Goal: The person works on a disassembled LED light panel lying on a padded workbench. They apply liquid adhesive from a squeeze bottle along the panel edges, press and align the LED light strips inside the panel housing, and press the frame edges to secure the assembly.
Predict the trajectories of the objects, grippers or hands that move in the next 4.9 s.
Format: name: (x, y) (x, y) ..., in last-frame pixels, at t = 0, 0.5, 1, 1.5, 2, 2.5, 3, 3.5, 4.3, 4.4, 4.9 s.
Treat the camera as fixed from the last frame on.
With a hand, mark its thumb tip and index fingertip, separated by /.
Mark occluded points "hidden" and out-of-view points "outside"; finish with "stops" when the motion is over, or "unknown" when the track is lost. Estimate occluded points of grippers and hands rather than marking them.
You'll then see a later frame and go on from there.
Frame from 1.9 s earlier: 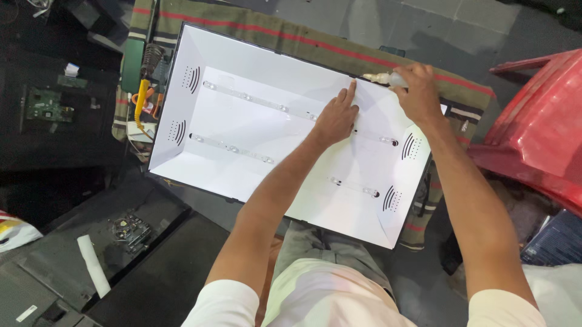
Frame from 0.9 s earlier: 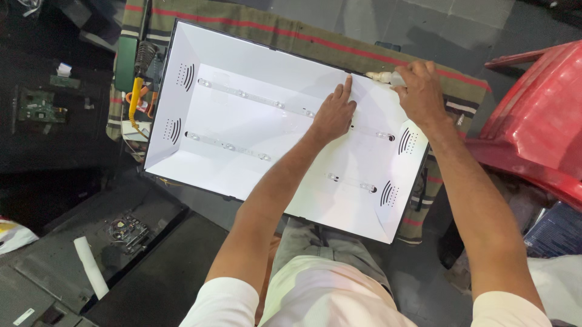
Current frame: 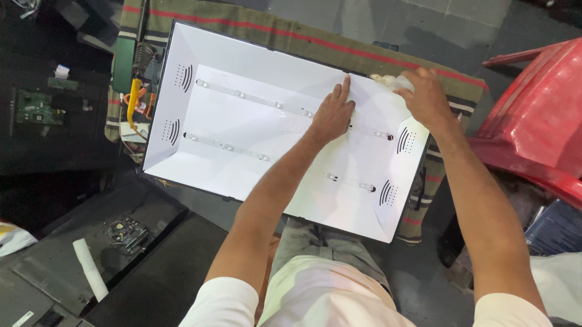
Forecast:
translucent glue squeeze bottle: (397, 83) (400, 85) (405, 86) (419, 90) (471, 140) (429, 167) (429, 144) (427, 146) (426, 151) (426, 152) (421, 163)
left hand: (345, 116)/(345, 109) (345, 116)/(345, 109) (345, 115)/(344, 109) (343, 115)/(344, 106) (371, 160)/(376, 144) (367, 195)/(379, 181) (362, 202)/(372, 188) stops
right hand: (396, 92)/(403, 73) (398, 94)/(406, 76) (402, 94)/(410, 77) (415, 100)/(424, 85) (466, 145)/(477, 142) (426, 166)/(437, 163) (423, 145)/(434, 143) (422, 145)/(432, 143) (421, 151)/(432, 149) (421, 153)/(432, 151) (417, 164)/(428, 161)

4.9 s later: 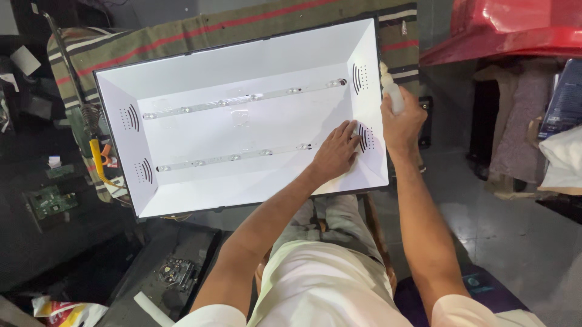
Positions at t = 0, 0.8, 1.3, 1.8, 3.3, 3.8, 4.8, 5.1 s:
translucent glue squeeze bottle: (391, 92) (392, 117) (391, 130) (390, 141) (394, 157) (395, 172) (421, 59) (408, 63)
left hand: (354, 157)/(359, 137) (352, 155)/(356, 136) (352, 151)/(356, 132) (356, 150)/(366, 129) (368, 191)/(378, 172) (358, 186)/(375, 170) (368, 139)/(366, 134) (376, 127)/(370, 124)
right hand: (387, 95)/(397, 86) (385, 119)/(397, 112) (384, 131)/(398, 124) (382, 142)/(396, 136) (390, 158)/(399, 151) (389, 171)/(399, 164) (397, 60)/(427, 37) (387, 63)/(407, 43)

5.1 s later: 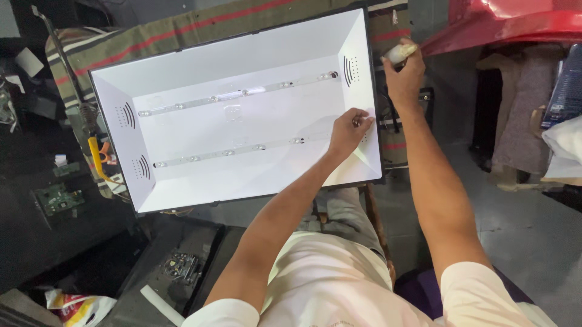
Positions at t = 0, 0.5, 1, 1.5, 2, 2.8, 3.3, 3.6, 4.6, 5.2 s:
left hand: (371, 120)/(366, 117) (372, 116)/(364, 113) (372, 109)/(364, 110) (369, 104)/(364, 106) (369, 100)/(363, 102) (365, 98)/(365, 97) (364, 95)/(363, 97) (362, 92)/(365, 93) (372, 99)/(370, 97) (369, 92)/(366, 88)
right hand: (381, 54)/(401, 33) (394, 101)/(392, 101) (376, 115)/(374, 111) (374, 117)/(373, 112) (373, 116)/(375, 113) (372, 116)/(373, 112) (370, 105)/(371, 94) (372, 98)/(373, 94) (382, 92)/(380, 89) (373, 99)/(374, 87)

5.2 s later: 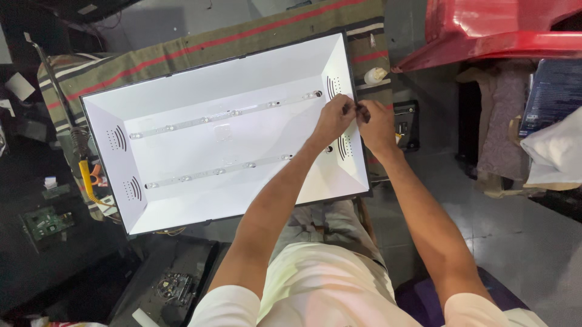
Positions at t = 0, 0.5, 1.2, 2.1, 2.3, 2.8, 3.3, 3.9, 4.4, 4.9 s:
left hand: (354, 108)/(351, 104) (349, 105)/(352, 97) (352, 114)/(354, 110) (350, 97)/(351, 94) (352, 113)/(350, 104) (352, 115)/(353, 112) (353, 102)/(350, 101) (350, 100)/(352, 97) (353, 106)/(357, 96) (355, 107)/(355, 103)
right hand: (358, 114)/(359, 103) (359, 108)/(360, 103) (369, 107)/(364, 100) (358, 113)/(360, 105) (358, 111)/(357, 107) (358, 114)/(357, 110) (356, 114)/(356, 109) (356, 107)/(357, 102) (360, 99)/(362, 99) (366, 99)/(364, 99)

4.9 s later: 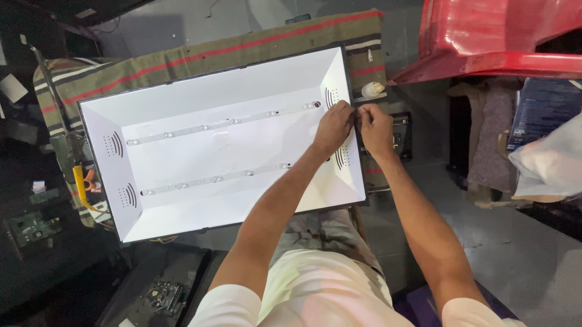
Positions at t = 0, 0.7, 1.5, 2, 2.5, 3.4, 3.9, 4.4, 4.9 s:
left hand: (351, 118)/(352, 114) (350, 104)/(348, 102) (349, 110)/(351, 101) (349, 107)/(347, 103) (348, 100)/(344, 97) (346, 105)/(350, 95) (346, 101)/(346, 97) (344, 77)/(343, 78) (345, 143)/(345, 146)
right hand: (362, 111)/(361, 110) (351, 114)/(355, 106) (356, 106)/(359, 101) (361, 102)/(360, 99) (355, 114)/(355, 108) (354, 102)/(356, 97) (355, 102)/(356, 98) (352, 108)/(355, 102) (350, 155)/(351, 140)

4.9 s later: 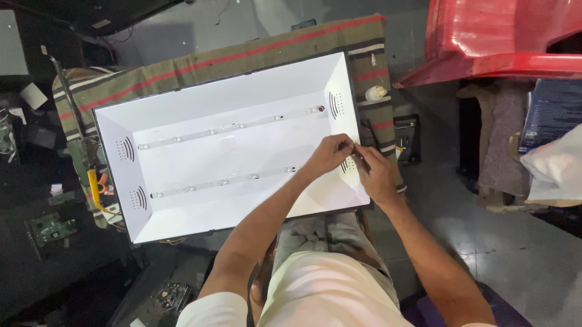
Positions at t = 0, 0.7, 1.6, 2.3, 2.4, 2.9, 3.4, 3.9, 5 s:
left hand: (350, 147)/(350, 149) (334, 136)/(335, 138) (267, 73)/(265, 74) (269, 79)/(270, 78) stops
right hand: (355, 159)/(355, 144) (356, 131)/(352, 131) (334, 62)/(332, 58) (325, 68)/(324, 65) (325, 69)/(324, 66) (322, 67)/(318, 66) (333, 70)/(330, 66) (319, 72)/(323, 67) (324, 68)/(324, 67)

